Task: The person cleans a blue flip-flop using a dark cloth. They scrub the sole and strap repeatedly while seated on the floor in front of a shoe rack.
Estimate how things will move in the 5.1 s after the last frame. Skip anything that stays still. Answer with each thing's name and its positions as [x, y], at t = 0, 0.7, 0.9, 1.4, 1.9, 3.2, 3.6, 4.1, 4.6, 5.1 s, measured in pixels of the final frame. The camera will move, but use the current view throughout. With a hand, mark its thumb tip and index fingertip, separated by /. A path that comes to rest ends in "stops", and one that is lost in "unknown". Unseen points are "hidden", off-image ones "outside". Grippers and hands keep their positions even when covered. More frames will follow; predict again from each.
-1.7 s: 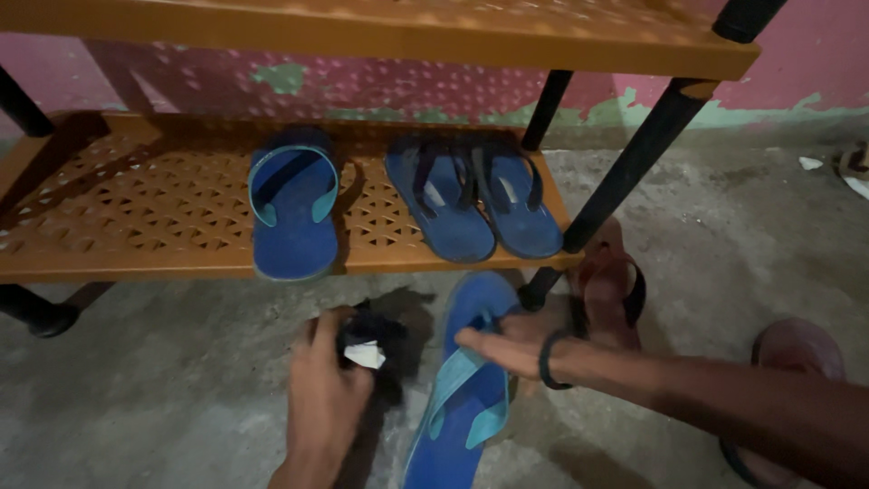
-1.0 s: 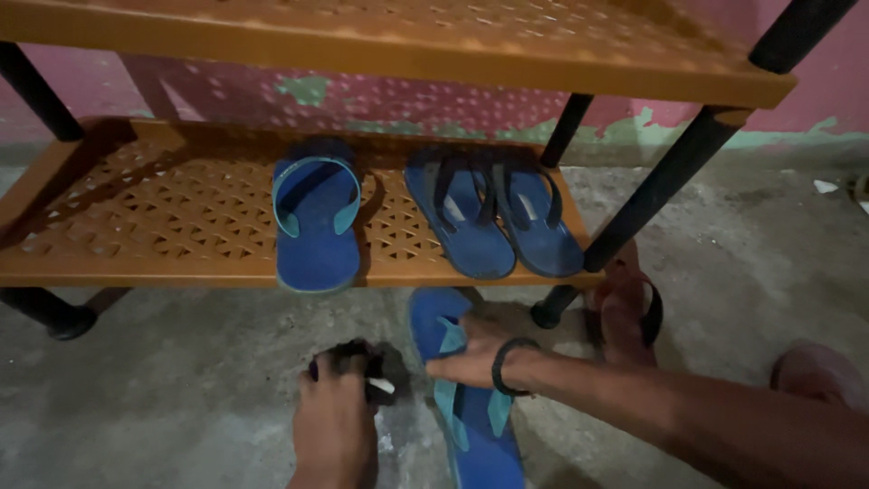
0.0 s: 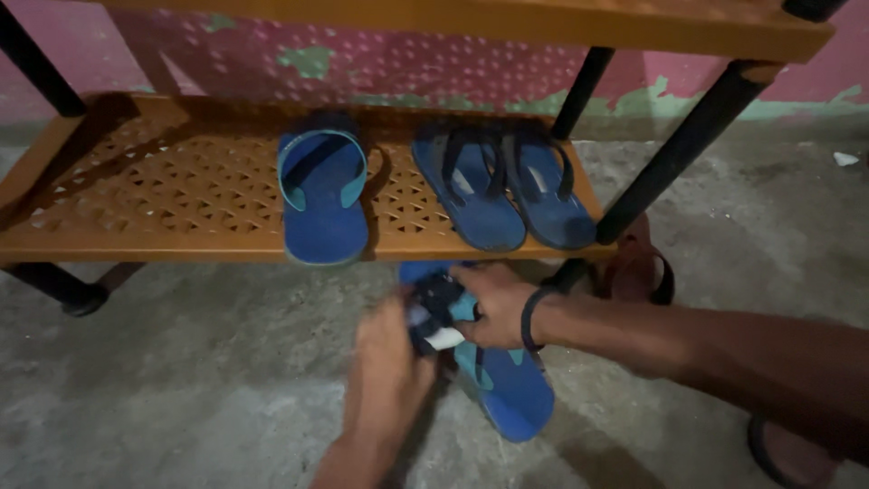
blue flip-flop with teal strap: [479, 349] [489, 344] [491, 347] [483, 345] [478, 345] [481, 347] [502, 358] [482, 358] [471, 339] [459, 333]
dark cloth with white tag: [433, 314] [376, 309] [435, 317] [385, 304] [442, 357] [394, 336] [469, 352] [489, 377] [469, 370] [464, 338]
left hand: [425, 359]/[408, 290] [398, 340]/[356, 286] [444, 364]/[416, 306] [408, 333]/[377, 285] [456, 375]/[427, 324] [414, 345]/[384, 335] [466, 383]/[445, 333] [494, 423]/[491, 355] [479, 393]/[460, 365] [467, 379]/[462, 327]
right hand: [457, 330]/[451, 278] [460, 339]/[465, 282] [468, 338]/[469, 293] [454, 347]/[451, 290] [462, 342]/[449, 298] [454, 354]/[456, 302] [473, 316]/[478, 321] [472, 298]/[474, 307] [494, 272]/[485, 295] [481, 278]/[476, 298]

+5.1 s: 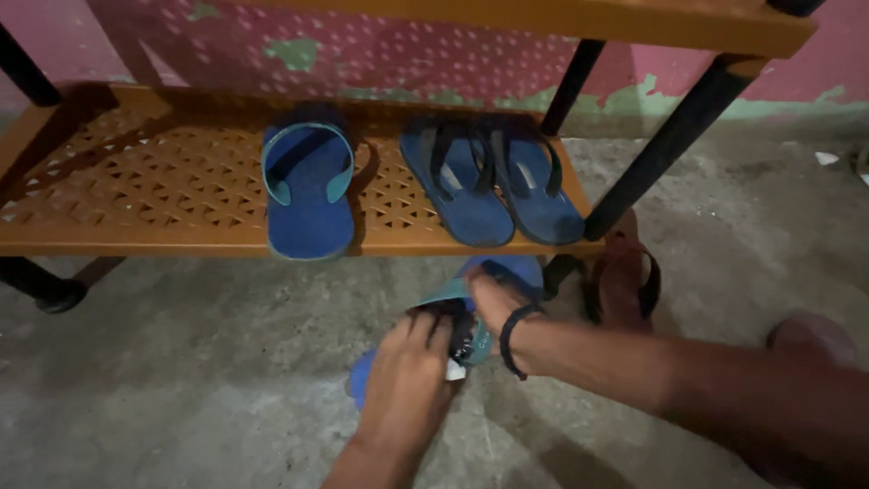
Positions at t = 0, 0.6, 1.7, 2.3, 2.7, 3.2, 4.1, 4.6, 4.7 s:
blue flip-flop with teal strap: [445, 327] [456, 316] [423, 355] [424, 327] [432, 331] stops
dark cloth with white tag: [449, 333] [451, 334] [439, 347] [435, 337] [340, 320] [439, 335] [398, 353] [441, 332] [439, 335]
left hand: [453, 374]/[447, 322] [435, 369]/[428, 320] [440, 375]/[436, 326] [425, 368]/[423, 311] [334, 356]/[330, 307] [423, 379]/[438, 326] [388, 382]/[395, 343] [442, 345]/[429, 313] [444, 347]/[436, 320]
right hand: [468, 272]/[462, 293] [471, 305]/[490, 292] [468, 348]/[473, 340] [453, 324]/[489, 317] [463, 319]/[481, 324] [466, 339]/[479, 308] [476, 355]/[479, 306] [479, 351]/[479, 303] [478, 346]/[479, 300]

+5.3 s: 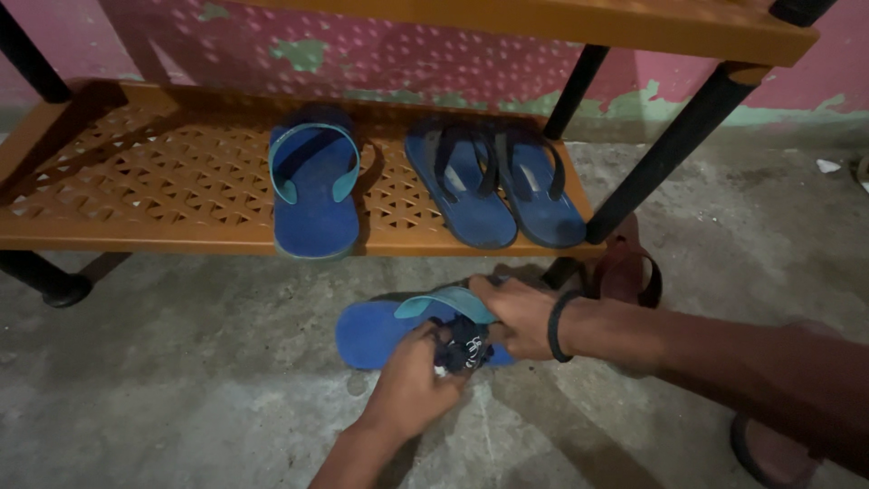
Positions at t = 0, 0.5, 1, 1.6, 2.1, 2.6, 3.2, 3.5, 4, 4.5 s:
blue flip-flop with teal strap: [437, 327] [440, 322] [414, 313] [425, 315] [426, 317] [423, 324] [432, 316] stops
dark cloth with white tag: [460, 346] [456, 353] [411, 326] [417, 329] [397, 322] [331, 309] [423, 330] [359, 299] [427, 325] [327, 294]
left hand: [467, 370]/[459, 342] [437, 368]/[460, 326] [398, 357]/[403, 309] [400, 355]/[402, 324] [403, 344]/[373, 303] [343, 310]/[323, 307] [428, 337]/[402, 310] [350, 312]/[338, 286] [439, 335]/[417, 297] [347, 296]/[328, 286]
right hand: [492, 337]/[484, 301] [483, 335]/[478, 297] [453, 334]/[463, 298] [462, 334]/[469, 298] [461, 340]/[467, 302] [454, 352]/[466, 313] [469, 344]/[478, 302] [466, 341]/[473, 300] [470, 345]/[477, 300] [482, 353]/[482, 308]

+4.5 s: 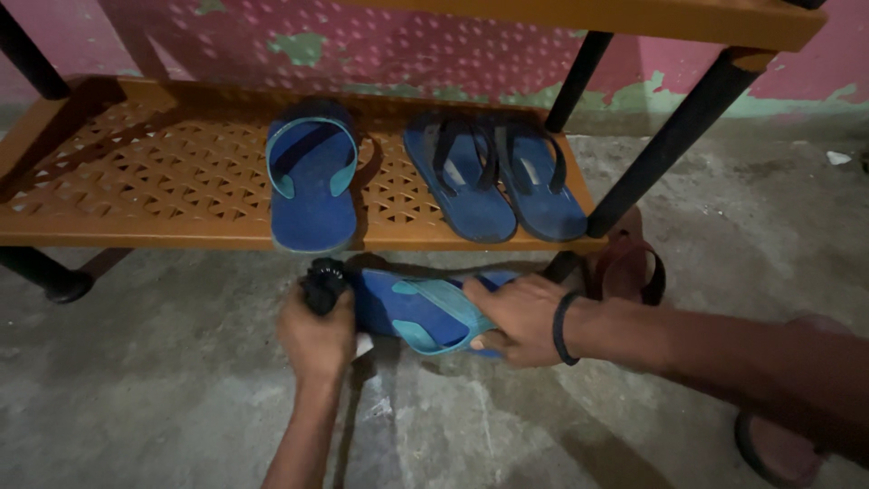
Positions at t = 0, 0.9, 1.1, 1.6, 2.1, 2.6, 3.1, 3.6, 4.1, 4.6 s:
blue flip-flop with teal strap: [430, 311] [454, 296] [447, 303] [445, 303] [444, 301] [449, 304] [452, 320] [464, 307] [472, 309] [478, 306]
dark cloth with white tag: [326, 288] [370, 296] [342, 281] [427, 292] [345, 313] [410, 297] [488, 312] [490, 312] [500, 347] [455, 343]
left hand: [346, 290]/[328, 280] [372, 323]/[366, 258] [344, 307]/[331, 251] [405, 342]/[434, 276] [336, 350]/[331, 297] [412, 326]/[400, 271] [495, 351]/[479, 292] [491, 353]/[477, 300] [498, 386]/[495, 340] [461, 371]/[450, 324]
right hand: [480, 346]/[481, 301] [508, 321]/[482, 298] [510, 327]/[484, 308] [507, 329]/[484, 305] [495, 329]/[490, 298] [488, 333]/[489, 290] [492, 341]/[472, 303] [485, 263]/[480, 298] [480, 277]/[490, 306] [469, 304]/[491, 304]

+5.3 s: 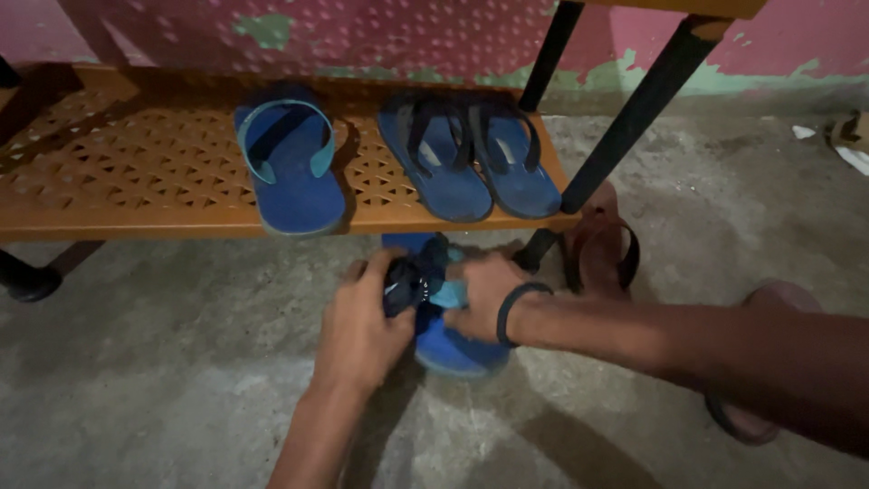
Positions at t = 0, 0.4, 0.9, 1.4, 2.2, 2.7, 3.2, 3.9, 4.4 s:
blue flip-flop with teal strap: [443, 296] [421, 346] [438, 345] [461, 287] [477, 292] [495, 291] [500, 280] [518, 273] [507, 280]
dark cloth with white tag: [413, 281] [387, 274] [372, 268] [381, 282] [369, 272] [404, 296] [408, 288] [366, 301] [408, 281]
left hand: [408, 308]/[401, 245] [386, 289]/[375, 237] [374, 288]/[372, 231] [360, 307]/[364, 255] [357, 301]/[354, 245] [387, 324]/[389, 271] [392, 313]/[401, 263] [364, 305]/[359, 269] [401, 282]/[397, 253]
right hand: [449, 318]/[447, 284] [408, 381]/[438, 338] [395, 348]/[432, 346] [415, 291]/[420, 293] [420, 309]/[418, 317] [437, 300]/[433, 304] [436, 301]/[438, 310] [466, 273]/[466, 286] [457, 285]/[459, 294]

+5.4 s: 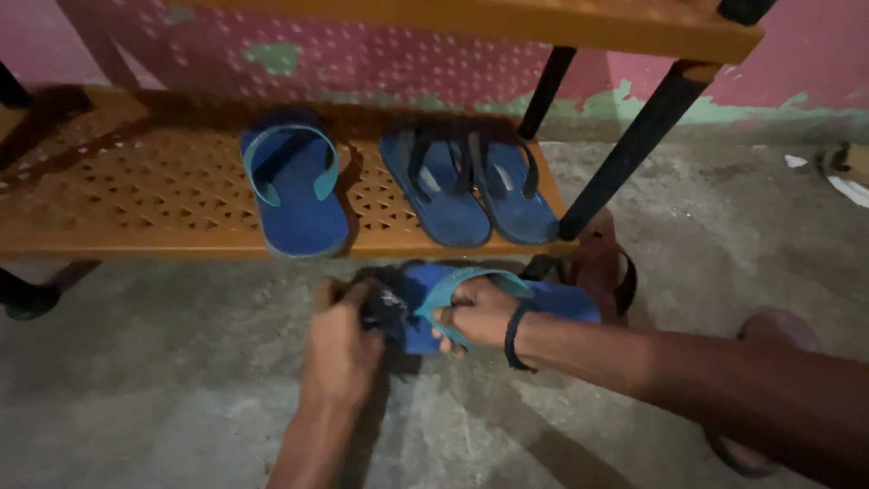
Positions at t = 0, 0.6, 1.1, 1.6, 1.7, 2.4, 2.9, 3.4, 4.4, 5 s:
blue flip-flop with teal strap: [489, 310] [496, 314] [511, 315] [510, 330] [507, 325] [501, 320] [494, 313] [449, 318] [447, 316] [436, 312]
dark cloth with white tag: [384, 306] [423, 327] [428, 331] [361, 298] [419, 312] [405, 314] [345, 308] [357, 291] [441, 323] [460, 331]
left hand: [371, 331]/[370, 278] [435, 349]/[418, 309] [412, 351]/[429, 315] [354, 323]/[350, 275] [406, 338]/[412, 292] [387, 334]/[394, 277] [339, 339]/[333, 288] [337, 318]/[341, 261] [422, 354]/[445, 292] [433, 366]/[460, 304]
right hand: [435, 313]/[436, 327] [459, 314]/[464, 329] [466, 316]/[468, 327] [463, 325]/[469, 344] [463, 325]/[464, 340] [451, 333]/[460, 346] [458, 328]/[470, 342] [414, 340]/[412, 343] [441, 370]/[427, 361] [434, 367]/[440, 343]

